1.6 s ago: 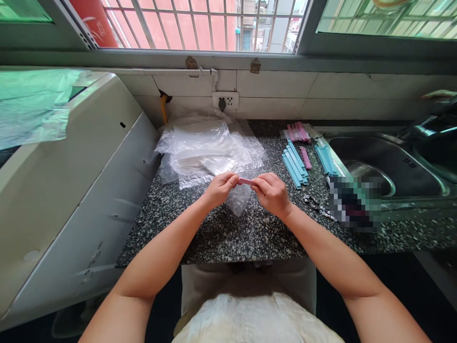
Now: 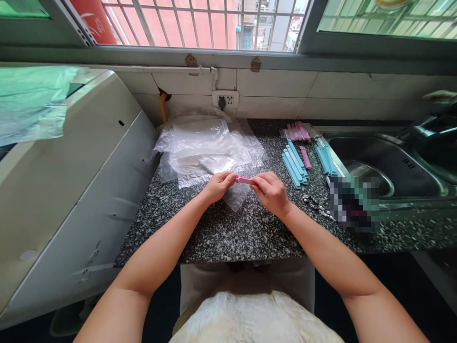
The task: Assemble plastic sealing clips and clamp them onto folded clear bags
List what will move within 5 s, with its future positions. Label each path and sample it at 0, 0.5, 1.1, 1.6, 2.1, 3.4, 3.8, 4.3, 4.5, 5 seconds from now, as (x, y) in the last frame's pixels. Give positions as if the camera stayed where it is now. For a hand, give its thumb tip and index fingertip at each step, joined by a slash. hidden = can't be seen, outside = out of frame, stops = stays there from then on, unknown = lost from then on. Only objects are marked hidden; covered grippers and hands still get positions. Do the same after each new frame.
pink sealing clip: (244, 180) (243, 177) (250, 171) (253, 169) (253, 168) (259, 179) (258, 178) (258, 177) (260, 176) (269, 169)
small clear plastic bag: (236, 195) (232, 192) (224, 184) (222, 179) (221, 178) (229, 182) (229, 183) (230, 181) (231, 180) (239, 178)
left hand: (238, 174)/(232, 185) (234, 170)/(231, 180) (223, 160)/(224, 171) (215, 157)/(217, 168) (214, 154)/(215, 166) (226, 161)/(225, 174) (226, 161)/(225, 174) (231, 170)/(227, 171) stops
right hand: (252, 184)/(248, 182) (254, 183)/(251, 180) (263, 178)/(262, 174) (269, 173)/(269, 169) (269, 173)/(272, 168) (254, 181)/(256, 178) (255, 180)/(256, 179) (256, 179)/(257, 179) (258, 178)/(259, 178) (265, 170)/(267, 169)

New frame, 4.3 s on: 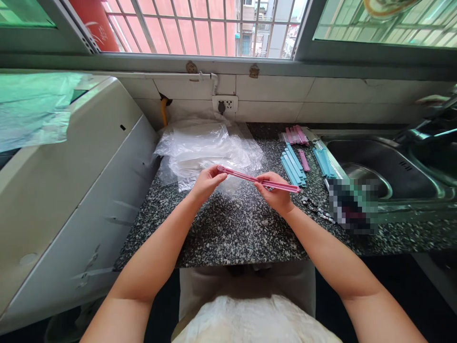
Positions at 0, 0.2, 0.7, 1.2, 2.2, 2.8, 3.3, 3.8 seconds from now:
pink sealing clip: (257, 180) (259, 179) (268, 172) (256, 182) (258, 182) (256, 183) (255, 184) (256, 180)
small clear plastic bag: (230, 184) (231, 183) (238, 181) (236, 189) stops
left hand: (230, 174)/(227, 175) (228, 175)/(228, 173) (232, 176)/(230, 176) (236, 178)/(236, 176) (238, 176)/(231, 180) (237, 175)/(233, 177) (237, 175)/(231, 176) (235, 175)/(229, 176)
right hand: (255, 182)/(256, 182) (257, 181)/(258, 181) (264, 173)/(266, 172) (253, 182)/(255, 182) (254, 182)/(255, 182) (252, 184)/(254, 183) (251, 186)/(253, 183) (255, 183)/(257, 181)

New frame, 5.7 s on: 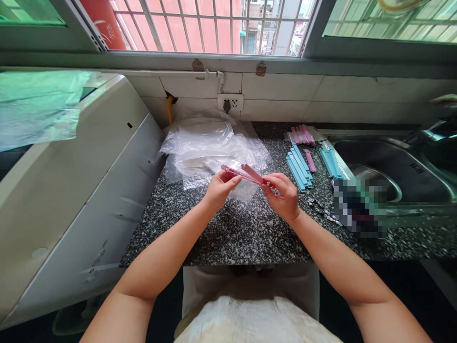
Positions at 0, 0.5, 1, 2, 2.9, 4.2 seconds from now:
pink sealing clip: (247, 175) (245, 175) (245, 176) (246, 178) (243, 187) (246, 190)
small clear plastic bag: (245, 190) (245, 188) (245, 188) (245, 188) (240, 193) (243, 201)
left hand: (244, 177)/(238, 177) (246, 179)/(240, 178) (248, 180)/(241, 179) (246, 177)/(240, 182) (241, 180)/(237, 186) (247, 186)/(242, 191)
right hand: (263, 185)/(260, 180) (262, 184)/(258, 179) (261, 185)/(256, 180) (260, 185)/(255, 180) (254, 193)/(252, 183) (247, 199)/(250, 201)

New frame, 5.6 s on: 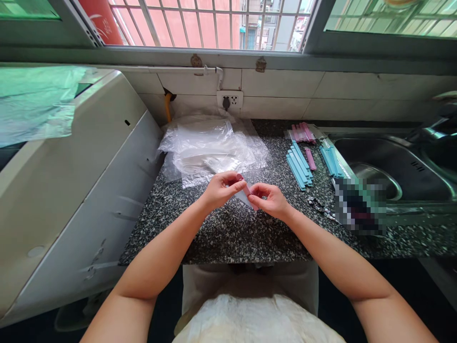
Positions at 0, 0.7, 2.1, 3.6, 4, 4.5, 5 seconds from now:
pink sealing clip: (246, 188) (246, 188) (246, 188) (257, 173) (257, 173) (245, 188) (242, 178)
small clear plastic bag: (243, 197) (244, 197) (244, 197) (254, 192) (254, 191) (243, 204) (243, 188)
left hand: (248, 183)/(241, 189) (248, 183)/(240, 190) (247, 182)/(240, 191) (248, 193)/(239, 199) (246, 191)/(236, 197) (248, 185)/(242, 187) (241, 171)/(233, 177)
right hand: (246, 198)/(249, 199) (246, 198)/(249, 199) (247, 197)/(250, 200) (261, 179)/(264, 183) (260, 180)/(263, 183) (249, 194)/(252, 195) (248, 194)/(251, 191)

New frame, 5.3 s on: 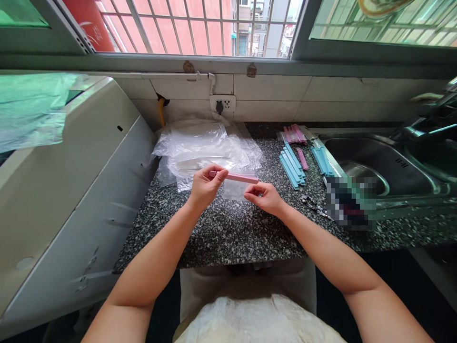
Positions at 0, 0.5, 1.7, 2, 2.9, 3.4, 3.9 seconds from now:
pink sealing clip: (236, 177) (237, 179) (244, 187) (244, 186) (270, 155) (294, 132) (301, 124)
small clear plastic bag: (237, 188) (238, 186) (243, 191) (243, 193) (264, 174) (279, 148) (290, 136)
left hand: (231, 170)/(225, 177) (235, 172)/(228, 179) (242, 181)/(239, 185) (243, 182)/(239, 185) (256, 185)/(249, 189) (282, 157)/(277, 161) (286, 141)/(284, 146)
right hand: (243, 195)/(246, 198) (249, 188)/(251, 180) (252, 185)/(251, 189) (246, 190)/(247, 188) (274, 165)/(274, 166) (294, 142)/(294, 145) (301, 132)/(301, 135)

